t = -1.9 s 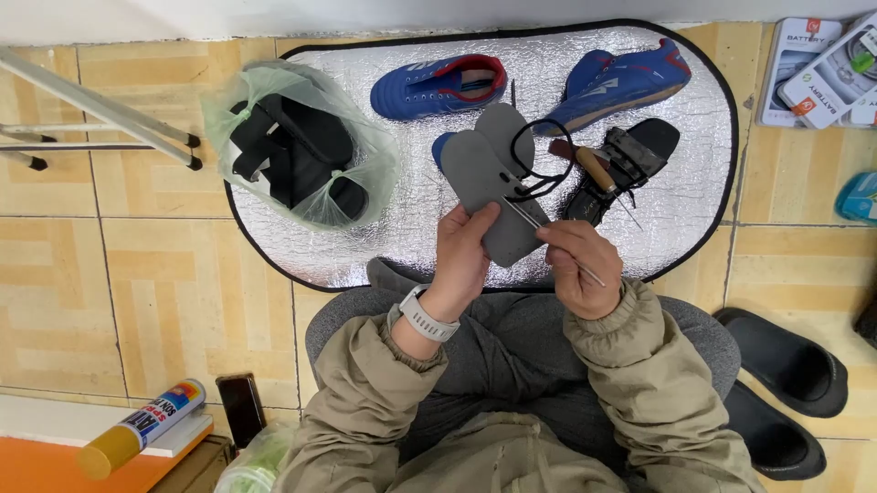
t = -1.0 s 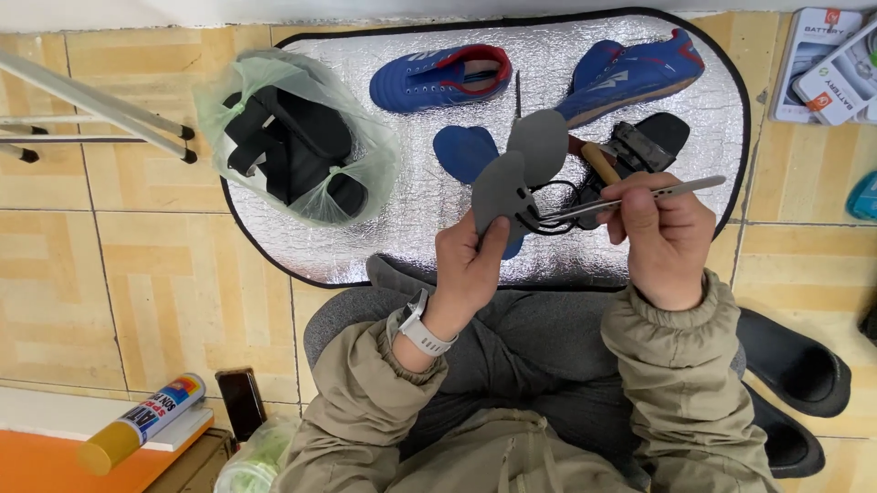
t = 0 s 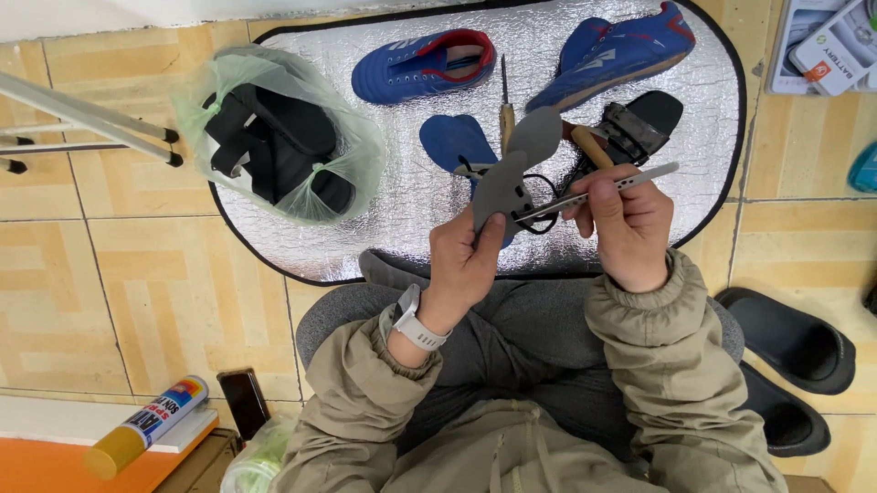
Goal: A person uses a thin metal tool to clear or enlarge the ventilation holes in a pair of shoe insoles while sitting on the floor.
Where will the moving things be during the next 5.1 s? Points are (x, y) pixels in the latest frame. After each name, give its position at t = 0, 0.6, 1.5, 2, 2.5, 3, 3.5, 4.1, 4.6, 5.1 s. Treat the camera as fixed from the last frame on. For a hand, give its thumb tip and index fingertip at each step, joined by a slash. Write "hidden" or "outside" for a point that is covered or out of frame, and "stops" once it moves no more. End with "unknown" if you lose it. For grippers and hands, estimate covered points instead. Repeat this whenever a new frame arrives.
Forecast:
gray insole pieces threaded with black lace: (506, 182) (512, 182) (517, 184) (522, 186) (525, 189) (491, 171) (485, 179) (540, 232) (517, 221) (468, 185)
long metal tweezers: (598, 193) (595, 196) (599, 192) (595, 198) (597, 195) (633, 202) (649, 179) (600, 202) (567, 217) (663, 203)
left hand: (490, 217)/(503, 205) (492, 214)/(507, 206) (498, 215)/(511, 198) (500, 216)/(511, 203) (502, 218)/(513, 205) (478, 205)/(492, 198) (487, 202)/(476, 174) (441, 187)/(476, 157) (513, 223)/(514, 206) (478, 175)/(453, 160)
right hand: (602, 182)/(576, 193) (602, 184)/(579, 198) (608, 180)/(583, 194) (600, 191)/(578, 202) (603, 187)/(580, 198) (650, 184)/(616, 201) (648, 178)/(616, 186) (552, 214)/(549, 220) (544, 225)/(543, 228) (702, 179)/(628, 157)

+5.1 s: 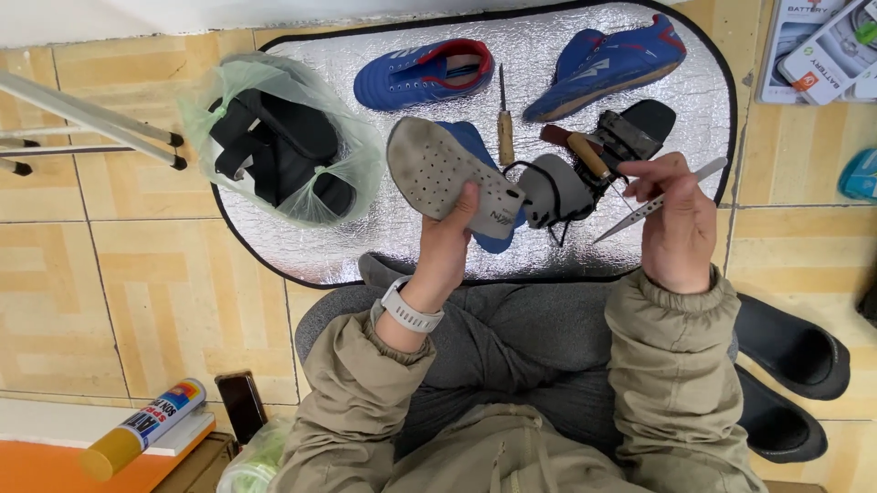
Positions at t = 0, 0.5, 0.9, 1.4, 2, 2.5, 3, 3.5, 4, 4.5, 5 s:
long metal tweezers: (659, 201) (608, 211) (600, 208) (597, 214) (599, 198) (600, 192) (590, 212) (604, 228) (596, 232) (590, 222) (614, 208)
left hand: (478, 174)/(454, 161) (476, 182)/(457, 162) (501, 198)/(467, 164) (505, 203)/(490, 180) (505, 208)/(488, 174) (523, 207)/(529, 210) (509, 197)/(506, 198) (510, 209)/(492, 191) (504, 213)/(494, 203) (510, 224)/(505, 219) (508, 194)/(507, 201)
right hand: (696, 177)/(624, 157) (604, 215)/(586, 201) (596, 211)/(577, 203) (601, 214)/(575, 216) (606, 188)/(581, 195) (614, 186)/(587, 193) (590, 212)/(567, 215) (600, 232)/(577, 221) (594, 239)/(571, 227) (602, 231)/(573, 223) (626, 212)/(592, 205)

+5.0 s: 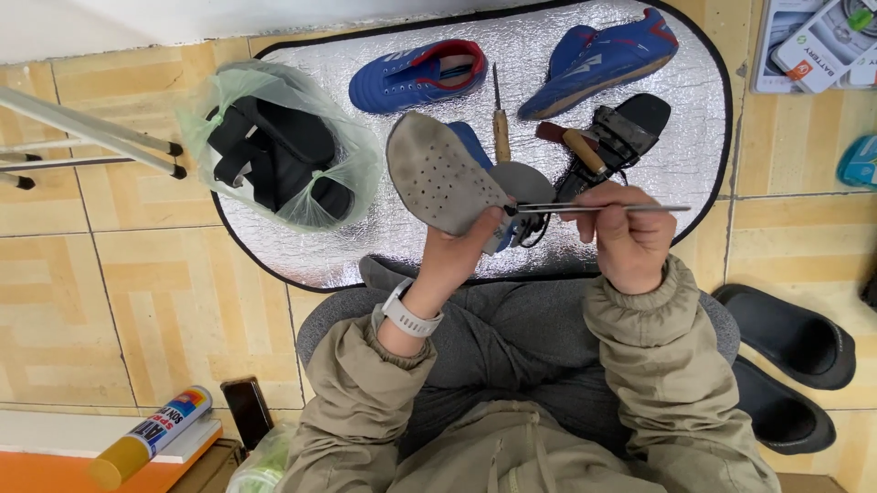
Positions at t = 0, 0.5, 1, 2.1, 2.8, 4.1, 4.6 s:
gray insole pieces threaded with black lace: (459, 186) (490, 200) (493, 200) (501, 211) (501, 209) (476, 199) (479, 198)
long metal tweezers: (603, 208) (597, 193) (590, 197) (596, 189) (584, 201) (591, 224) (590, 230)
left hand: (498, 198)/(499, 205) (499, 214)/(503, 195) (503, 215)/(509, 201) (505, 219)/(508, 233) (505, 219)/(508, 233) (507, 230)/(510, 229) (513, 221)/(517, 226)
right hand: (615, 212)/(582, 206) (608, 184)/(579, 191) (598, 191)/(573, 199) (604, 179)/(578, 193) (595, 188)/(573, 200) (607, 224)/(575, 225) (610, 231)/(577, 232)

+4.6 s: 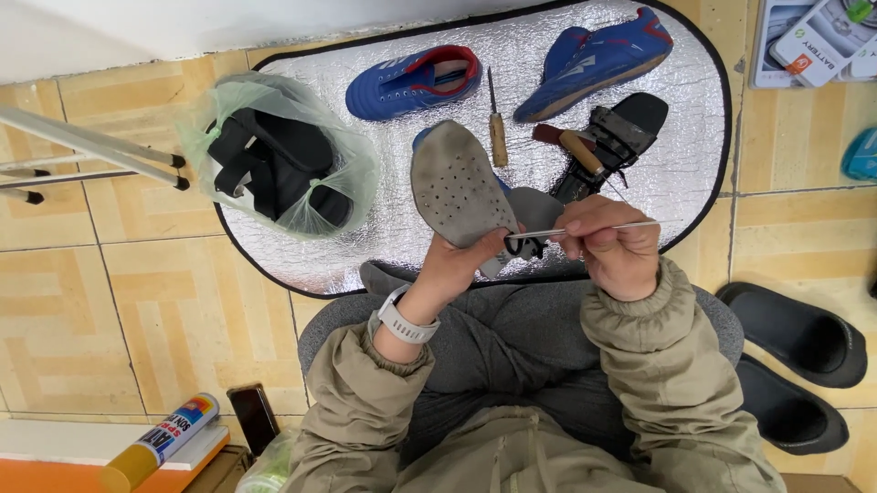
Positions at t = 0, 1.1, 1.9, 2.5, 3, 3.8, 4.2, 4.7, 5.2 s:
gray insole pieces threaded with black lace: (473, 200) (426, 181) (441, 181) (459, 199) (461, 201) (470, 200) (461, 193) (466, 196) (476, 194)
long metal tweezers: (584, 230) (557, 212) (681, 152) (589, 257) (578, 261) (580, 268) (599, 253) (582, 246) (612, 244)
left hand: (507, 223)/(512, 227) (457, 208)/(457, 191) (465, 224)/(470, 191) (495, 226)/(497, 212) (495, 232)/(500, 216) (498, 235)/(503, 222) (494, 224)/(498, 215) (500, 226)/(506, 218) (509, 229)/(515, 222)
right hand: (604, 231)/(572, 232) (537, 217)/(537, 204) (671, 128)/(613, 116) (575, 272)/(557, 245) (575, 263)/(550, 249) (577, 280)/(544, 264) (600, 260)/(568, 244) (583, 252)/(552, 243) (609, 251)/(580, 234)

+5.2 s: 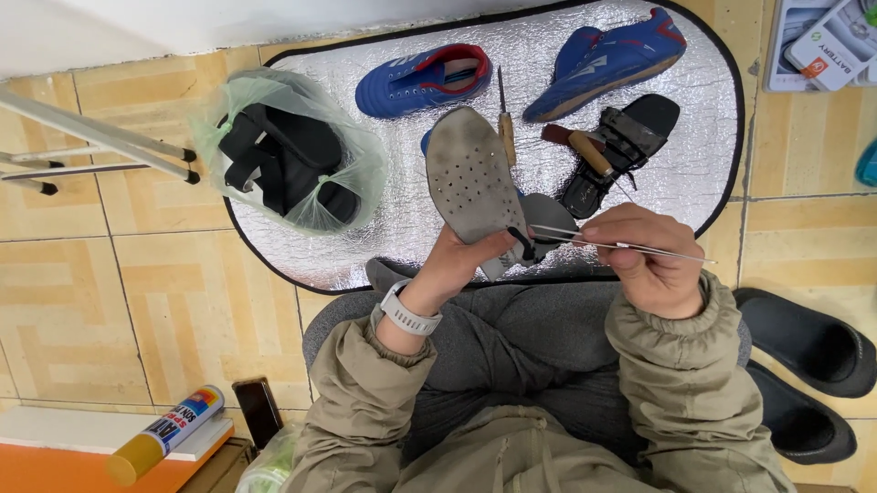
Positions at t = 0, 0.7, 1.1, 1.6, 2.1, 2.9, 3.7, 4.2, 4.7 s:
gray insole pieces threaded with black lace: (482, 193) (485, 195) (465, 196) (453, 207) (455, 206) (457, 204) stops
long metal tweezers: (619, 245) (587, 239) (613, 250) (552, 253) (577, 223) (574, 246) (590, 240) (570, 241) (604, 230)
left hand: (515, 229)/(521, 221) (512, 227)/(515, 224) (478, 218)/(478, 211) (470, 215)/(488, 216) (499, 219)/(501, 209) (493, 215)/(489, 200) (492, 211)/(503, 220) stops
right hand: (617, 252)/(587, 235) (594, 241)/(563, 236) (602, 249)/(587, 237) (542, 247)/(530, 220) (583, 220)/(553, 214) (564, 246)/(550, 226) (589, 238)/(567, 224) (559, 239)/(542, 224) (602, 226)/(576, 212)

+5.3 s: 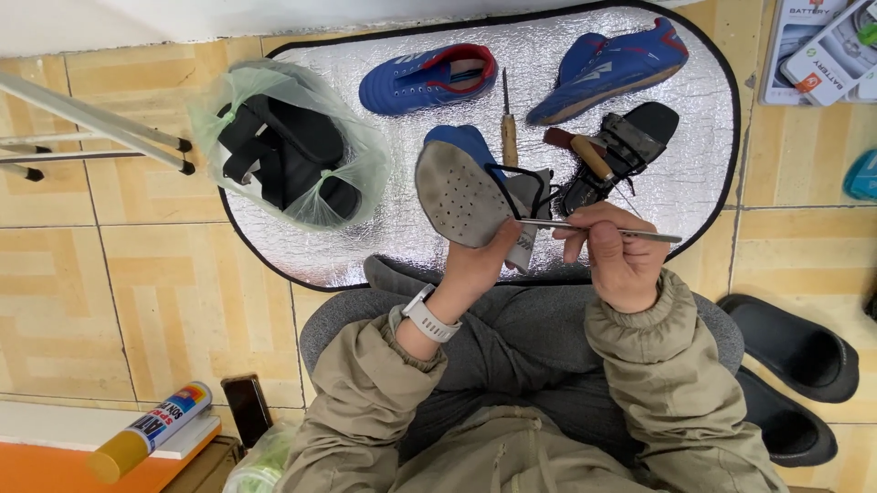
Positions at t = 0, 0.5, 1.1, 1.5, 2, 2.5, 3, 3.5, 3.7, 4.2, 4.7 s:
right hand: (601, 224)/(571, 222) (587, 236)/(567, 223) (613, 230)/(586, 219) (591, 221)/(566, 218) (595, 236)/(575, 218) (612, 216)/(579, 214) (584, 232)/(566, 221) (609, 231)/(583, 217) (589, 235)/(567, 221) (587, 237)/(565, 224) (617, 220)/(585, 219)

